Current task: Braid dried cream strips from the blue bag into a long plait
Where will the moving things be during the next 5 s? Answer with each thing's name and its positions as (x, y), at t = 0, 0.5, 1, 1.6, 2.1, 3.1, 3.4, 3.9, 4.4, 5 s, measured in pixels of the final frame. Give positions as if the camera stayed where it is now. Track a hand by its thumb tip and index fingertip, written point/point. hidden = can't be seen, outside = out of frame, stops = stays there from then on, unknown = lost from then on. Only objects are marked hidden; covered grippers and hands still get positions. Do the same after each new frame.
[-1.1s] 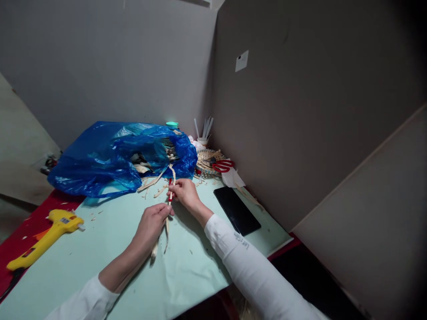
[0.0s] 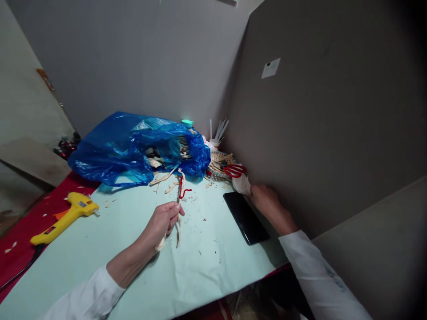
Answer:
long dried cream strip: hidden (251, 173) (194, 220) (210, 243) (208, 241) (206, 244) (205, 242) (201, 237) (200, 245) (178, 264)
right hand: (253, 193)/(252, 196) (249, 185)/(247, 186) (191, 196)/(192, 200) (188, 224)/(194, 243) (186, 220)/(190, 244) (182, 221)/(185, 249) (182, 220)/(186, 249) (183, 208)/(187, 212) (180, 208)/(182, 220) (184, 212)/(184, 221)

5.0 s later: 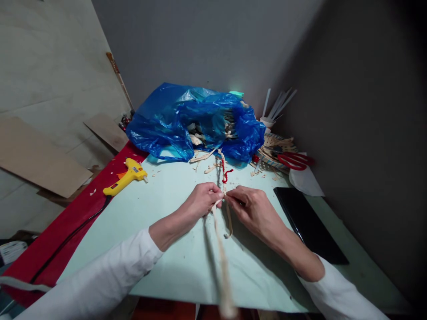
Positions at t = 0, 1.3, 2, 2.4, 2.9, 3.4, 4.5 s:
long dried cream strip: (222, 256) (233, 260) (260, 250) (263, 253) (277, 262) hidden (281, 271)
left hand: (226, 195)/(222, 199) (219, 197)/(219, 204) (222, 204)/(228, 204) (229, 194)/(221, 188) (228, 197)/(223, 207) (228, 199)/(234, 203) (227, 199)/(224, 197)
right hand: (228, 198)/(226, 208) (224, 196)/(229, 213) (226, 196)/(222, 202) (224, 194)/(217, 199) (227, 198)/(227, 197) (229, 219)/(222, 220) (226, 196)/(225, 203)

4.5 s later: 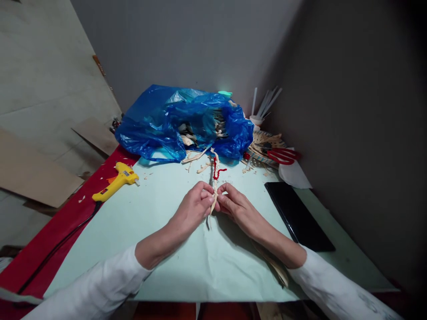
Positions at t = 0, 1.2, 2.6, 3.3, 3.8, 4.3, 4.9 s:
long dried cream strip: (271, 262) (258, 254) hidden (219, 258) (232, 251) (211, 272) (177, 250)
left hand: (218, 197)/(216, 195) (219, 217)/(222, 226) (219, 201)/(214, 211) (225, 197)/(218, 211) (216, 205)/(212, 221) (220, 217)/(216, 229) (222, 201)/(214, 205)
right hand: (217, 194)/(217, 201) (217, 195)/(220, 200) (217, 212)/(217, 217) (216, 196)/(219, 210) (218, 198)/(224, 213) (214, 199)/(212, 211) (217, 201)/(214, 206)

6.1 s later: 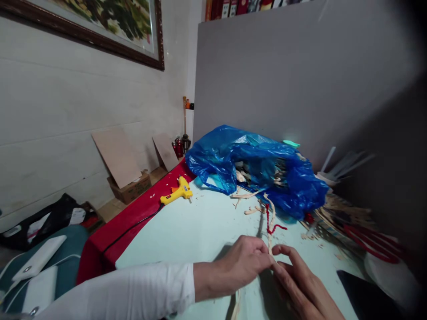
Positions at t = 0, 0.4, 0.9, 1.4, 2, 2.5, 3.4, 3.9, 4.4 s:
cream plait with red tie: (270, 242) (271, 245) (271, 244) (274, 246) (272, 245) (273, 248) (270, 246) (269, 233) (269, 222)
long dried cream strip: (236, 304) (237, 308) (236, 308) (246, 316) (243, 319) (245, 316) hidden hidden hidden
short dried cream strip: (246, 196) (246, 196) (246, 196) (246, 196) (246, 196) (242, 192) hidden hidden (282, 270)
left hand: (275, 261)/(267, 264) (276, 261)/(267, 266) (277, 259)/(268, 268) (277, 261)/(275, 272) (278, 260)/(269, 269) (275, 261)/(270, 269) (277, 274)/(267, 274) unknown
right hand: (274, 261)/(270, 249) (273, 259)/(268, 249) (274, 260)/(270, 247) (273, 263)/(274, 252) (283, 260)/(279, 262) (251, 201)/(248, 196) unknown

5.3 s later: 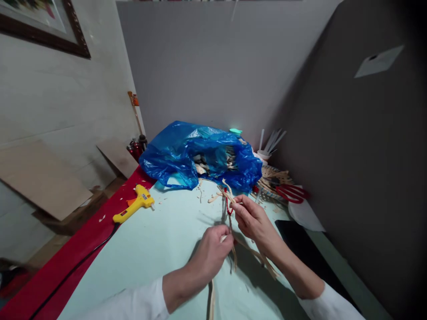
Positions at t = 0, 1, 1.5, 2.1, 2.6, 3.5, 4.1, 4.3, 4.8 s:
short dried cream strip: (254, 238) (291, 181) stops
right hand: (232, 202)/(234, 210) (232, 166)/(229, 167) (216, 160)/(212, 157) (210, 164)/(208, 162) (208, 165)/(205, 163) (222, 161)/(221, 161) (227, 157)/(227, 156) (230, 156)/(229, 155) (236, 157)/(236, 157)

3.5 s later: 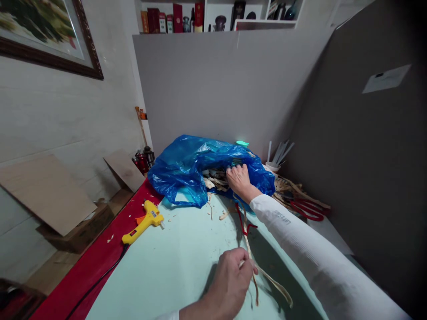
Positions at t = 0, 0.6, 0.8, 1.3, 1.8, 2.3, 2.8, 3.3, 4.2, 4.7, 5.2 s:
cream plait with red tie: (248, 245) (248, 245) (247, 245) (246, 244) (248, 244) (249, 246) (249, 244) (247, 243) (239, 188) (233, 183) (233, 185)
straight dried cream strip: hidden hidden hidden hidden hidden hidden hidden hidden hidden (250, 172) (274, 178)
left hand: (253, 263)/(255, 276) (252, 262)/(256, 276) (253, 262)/(256, 277) (253, 262)/(254, 275) (252, 262)/(254, 276) (255, 262)/(255, 276) (254, 263)/(255, 277) (252, 262)/(254, 277) (234, 175)/(237, 179) (222, 174)/(224, 166) (223, 172)/(223, 167)
right hand: (231, 175)/(229, 175) (236, 171)/(236, 170) (239, 170)/(238, 169) (246, 171)/(246, 171) (239, 176)/(234, 174) (236, 173)/(231, 168) (233, 178)/(234, 172) (239, 173)/(238, 170) (245, 173)/(245, 174) (255, 178)/(252, 176) (308, 191)/(304, 196)

